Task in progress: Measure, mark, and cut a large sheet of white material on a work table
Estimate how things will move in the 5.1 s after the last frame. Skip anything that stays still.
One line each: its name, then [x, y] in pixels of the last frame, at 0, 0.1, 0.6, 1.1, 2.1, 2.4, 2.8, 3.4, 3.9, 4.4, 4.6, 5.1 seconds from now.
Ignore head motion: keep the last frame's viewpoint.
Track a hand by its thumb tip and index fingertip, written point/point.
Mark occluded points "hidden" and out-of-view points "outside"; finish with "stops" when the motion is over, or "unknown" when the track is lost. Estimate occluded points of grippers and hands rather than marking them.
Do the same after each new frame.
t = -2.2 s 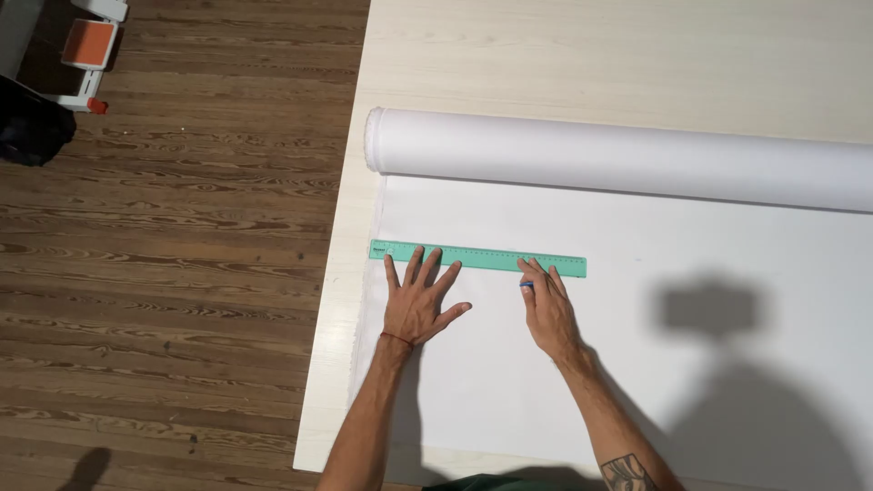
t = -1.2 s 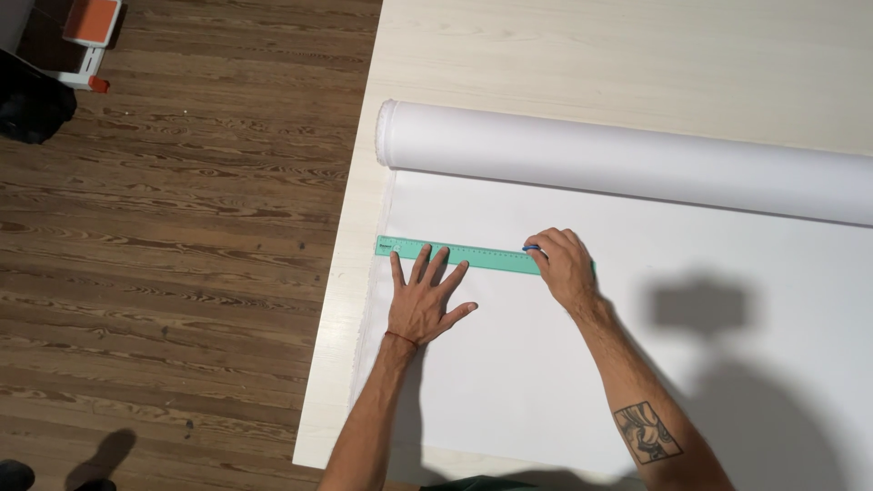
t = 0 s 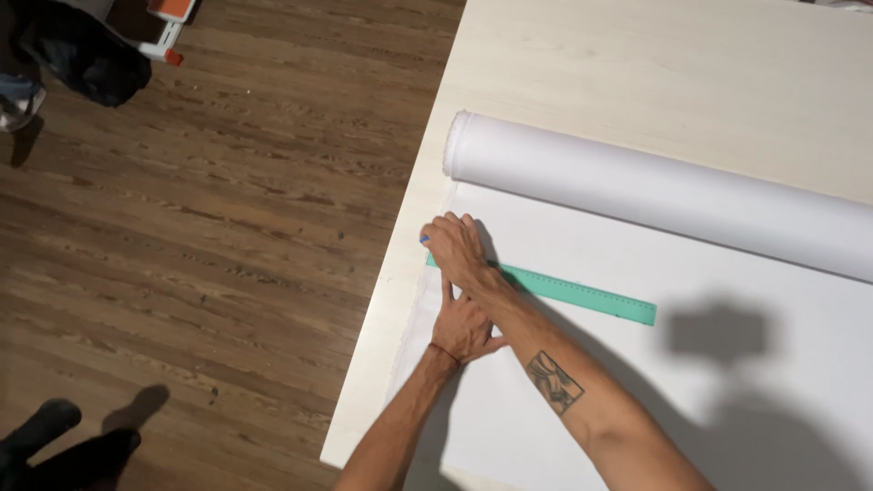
green plastic ruler: [540, 285] [542, 287] [596, 322] [646, 317] [643, 315] [644, 314] [644, 314] [642, 311] [648, 314] [673, 344] [732, 373] [810, 366]
blue tailor's chalk: [424, 240] [415, 250] [642, 429] [742, 380] [730, 315] [725, 320] [722, 318] [693, 311] [529, 269] [697, 438] [781, 479] outside
left hand: [518, 334]/[509, 281] [513, 330]/[508, 281] [585, 381]/[570, 326] [637, 373]/[623, 320] [633, 373]/[622, 320] [633, 373]/[623, 320] [635, 374]/[624, 319] [636, 372]/[622, 319] [628, 373]/[621, 317] [661, 408]/[644, 347] [720, 438]/[700, 373] [797, 434]/[774, 365]
right hand: [424, 241]/[425, 239] [415, 252]/[413, 247] [642, 431]/[637, 421] [741, 379]/[740, 374] [731, 319]/[730, 311] [725, 323]/[723, 316] [721, 322]/[720, 314] [695, 314]/[691, 308] [534, 272]/[532, 270] [696, 442]/[695, 431] [779, 486]/[778, 477] outside

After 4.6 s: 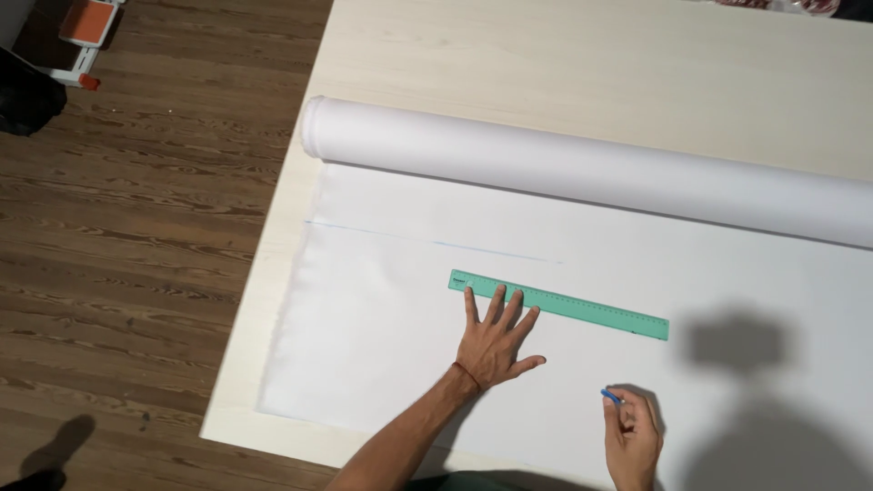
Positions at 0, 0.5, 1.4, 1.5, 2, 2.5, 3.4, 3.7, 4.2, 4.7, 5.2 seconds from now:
green plastic ruler: [557, 304] [624, 294] [631, 291] [627, 290] [625, 289] [620, 289] [654, 316] [736, 329] [762, 319] stops
blue tailor's chalk: [611, 396] [742, 400] [736, 368] [732, 354] [681, 288] [663, 286] [645, 389] [789, 428] outside outside [864, 322]
left hand: [547, 361]/[535, 309] [616, 352]/[599, 297] [623, 346]/[603, 297] [619, 347]/[605, 295] [618, 345]/[606, 295] [616, 344]/[602, 296] [649, 373]/[628, 321] [729, 388]/[708, 331] [756, 378]/[736, 324] stops
right hand: [609, 401]/[610, 395] [740, 407]/[736, 396] [734, 373]/[731, 364] [727, 355]/[729, 347] [686, 291]/[681, 286] [669, 290]/[665, 287] [646, 392]/[644, 384] [790, 433]/[786, 422] outside outside [865, 322]/[860, 317]

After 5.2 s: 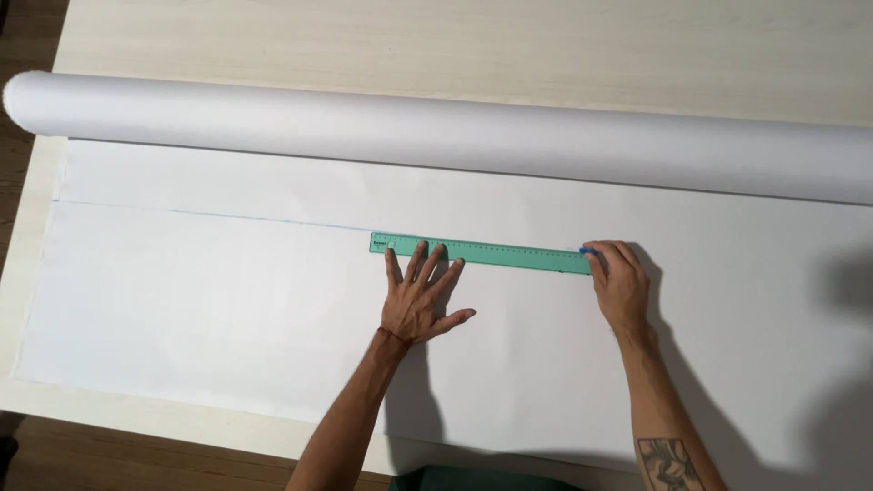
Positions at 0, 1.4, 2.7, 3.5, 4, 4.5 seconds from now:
green plastic ruler: [483, 254] [482, 257] [645, 279] [638, 274] stops
blue tailor's chalk: [588, 251] [412, 235] [817, 368] [760, 281] [744, 269] [726, 267]
left hand: [474, 314]/[465, 261] [472, 317]/[462, 267] [633, 339]/[618, 283] [629, 334]/[619, 279] stops
right hand: [587, 252]/[585, 246] [413, 241]/[414, 241] [814, 371]/[816, 361] [756, 282]/[756, 276] [745, 270]/[738, 264] [729, 268]/[722, 263]

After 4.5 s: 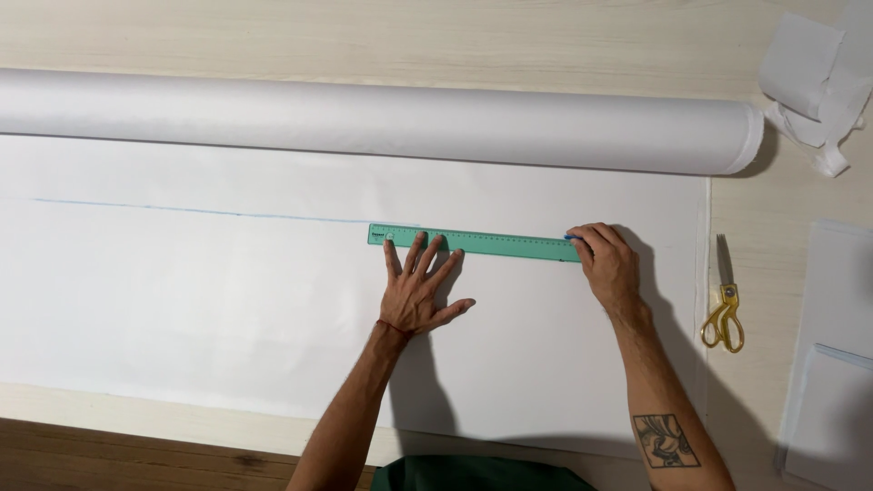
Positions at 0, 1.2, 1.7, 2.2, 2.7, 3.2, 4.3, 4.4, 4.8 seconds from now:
green plastic ruler: [480, 243] [474, 247] [562, 277] [614, 269] [632, 265] stops
blue tailor's chalk: [572, 237] [406, 252] [687, 375] [772, 324] [760, 282] [731, 274] [596, 243] [568, 241] [589, 239]
left hand: [473, 304]/[463, 251] [464, 309]/[464, 259] [559, 329]/[546, 274] [590, 325]/[577, 267] [603, 322]/[590, 268] stops
right hand: [573, 238]/[569, 234] [405, 254]/[400, 248] [688, 375]/[691, 364] [765, 325]/[768, 314] [752, 284]/[757, 274] [721, 274]/[723, 265] [600, 246]/[596, 246] [573, 244]/[572, 246] [592, 250]/[593, 248]

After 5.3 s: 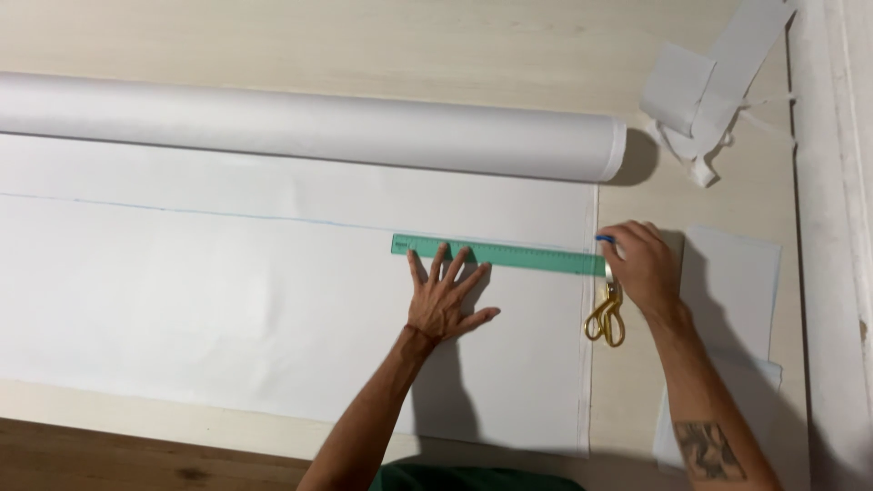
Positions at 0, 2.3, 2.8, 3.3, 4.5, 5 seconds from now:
green plastic ruler: [502, 255] [426, 286] [426, 286] [426, 286] [426, 286] hidden
blue tailor's chalk: [604, 239] [556, 329] [556, 329] [556, 329] hidden hidden
gold-handled scissors: [610, 293] [610, 293] [610, 293] [610, 293] [527, 283] [5, 386]
left hand: [496, 311]/[488, 264] [302, 400]/[291, 367] [273, 409]/[260, 378] [314, 397]/[306, 371] [228, 457]/[220, 444] outside
right hand: [602, 244]/[603, 235] [400, 472]/outside outside [311, 464]/[313, 462] [490, 275]/[494, 264] [29, 374]/[35, 407]

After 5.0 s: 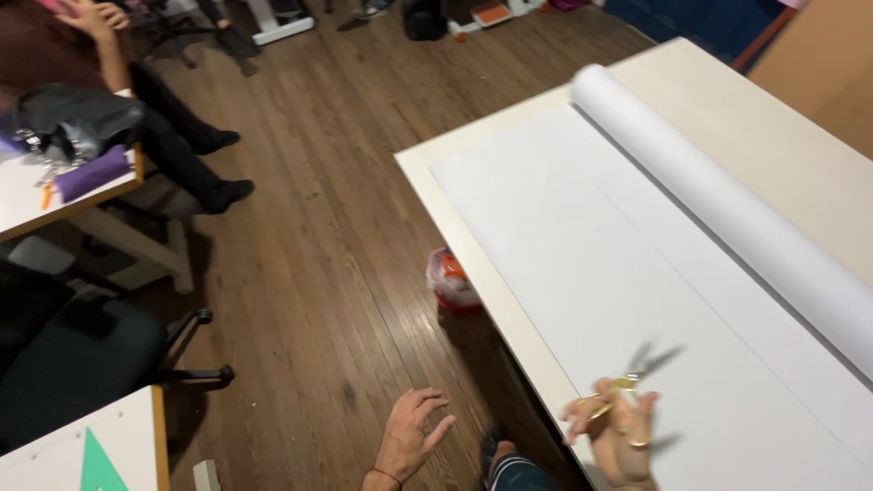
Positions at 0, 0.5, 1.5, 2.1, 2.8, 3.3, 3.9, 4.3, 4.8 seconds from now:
gold-handled scissors: [629, 382] [440, 229] [405, 165] [409, 157] [411, 160] [417, 148] [425, 133] [432, 126] [440, 122]
left hand: [454, 418]/[449, 404] [416, 241]/[413, 237] [433, 169]/[425, 169] [431, 171]/[423, 170] [432, 171]/[422, 171] [431, 172]/[422, 171] [429, 172]/[423, 173] stops
right hand: [660, 398]/[598, 399] [444, 251]/[433, 275] [399, 197]/[385, 214] [396, 187]/[385, 202] [401, 190]/[389, 202] [409, 179]/[396, 192] [422, 163]/[406, 178] [432, 157]/[416, 172] [441, 150]/[423, 166]

